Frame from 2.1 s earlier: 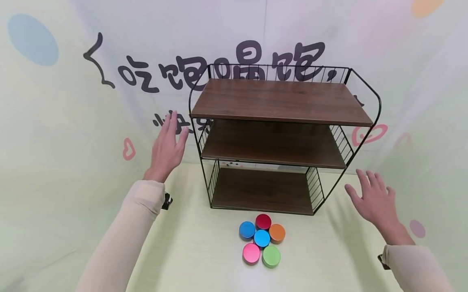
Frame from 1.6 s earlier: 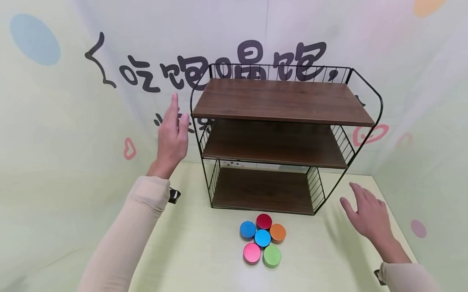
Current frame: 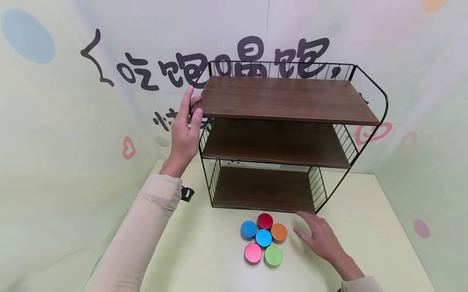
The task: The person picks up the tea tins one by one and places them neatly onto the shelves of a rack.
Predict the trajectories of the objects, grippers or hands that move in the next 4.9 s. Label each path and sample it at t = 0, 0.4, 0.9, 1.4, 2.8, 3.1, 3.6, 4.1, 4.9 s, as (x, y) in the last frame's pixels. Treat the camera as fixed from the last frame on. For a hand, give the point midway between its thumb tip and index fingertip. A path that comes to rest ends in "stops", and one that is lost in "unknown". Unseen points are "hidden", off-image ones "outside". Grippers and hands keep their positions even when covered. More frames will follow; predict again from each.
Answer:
orange tea tin: (279, 233) (279, 233) (279, 233) (279, 232) (286, 225) (290, 221) (294, 209) (299, 198) (309, 182)
right hand: (289, 220) (279, 228) (275, 231) (273, 233) (281, 227) (285, 223) (289, 211) (293, 199) (305, 183)

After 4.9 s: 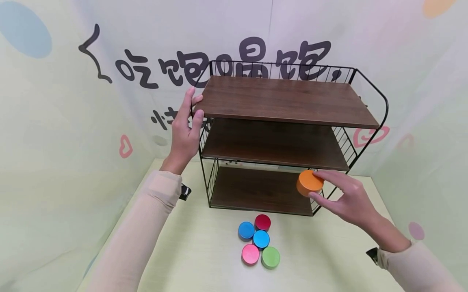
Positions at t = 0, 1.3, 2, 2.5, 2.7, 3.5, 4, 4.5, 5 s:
orange tea tin: (309, 183) (343, 135) (361, 108) (366, 106) stops
right hand: (306, 184) (342, 135) (358, 108) (361, 105) (364, 106) (365, 108) (376, 104) (379, 117) (345, 148)

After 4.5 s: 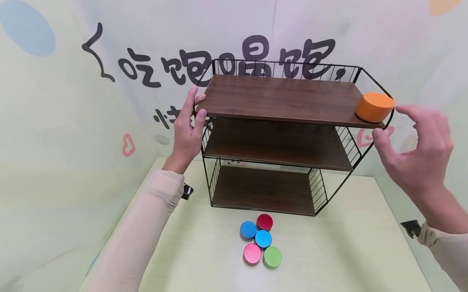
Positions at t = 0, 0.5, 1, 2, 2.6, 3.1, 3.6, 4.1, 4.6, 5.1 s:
green tea tin: (272, 257) (272, 257) (272, 257) (272, 257) (272, 257) (274, 254) (274, 255) (275, 254) (279, 247) (286, 231)
right hand: (385, 117) (350, 148) (319, 175) (279, 221) (267, 244) (264, 254) (263, 257) (263, 256) (269, 249) (276, 233)

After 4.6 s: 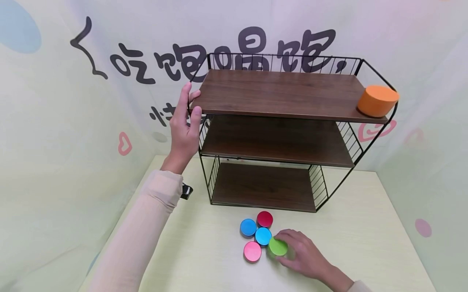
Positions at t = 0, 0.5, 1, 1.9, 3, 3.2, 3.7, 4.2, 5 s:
green tea tin: (278, 247) (286, 231) (289, 214) (296, 188) (325, 129) (330, 119) (335, 105) (340, 100) (344, 100)
right hand: (268, 248) (276, 231) (280, 216) (287, 189) (316, 129) (321, 119) (326, 105) (331, 98) (335, 96)

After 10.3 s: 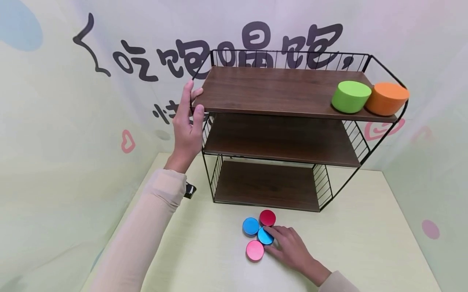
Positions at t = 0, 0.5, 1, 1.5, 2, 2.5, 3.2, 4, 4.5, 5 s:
shiny blue tea tin: (265, 235) (267, 237) (269, 240) (269, 239) (271, 233) (276, 215) (284, 189) (289, 163) (297, 139) (303, 115)
right hand: (257, 238) (260, 239) (262, 240) (262, 239) (264, 232) (267, 213) (277, 186) (282, 160) (289, 135) (297, 111)

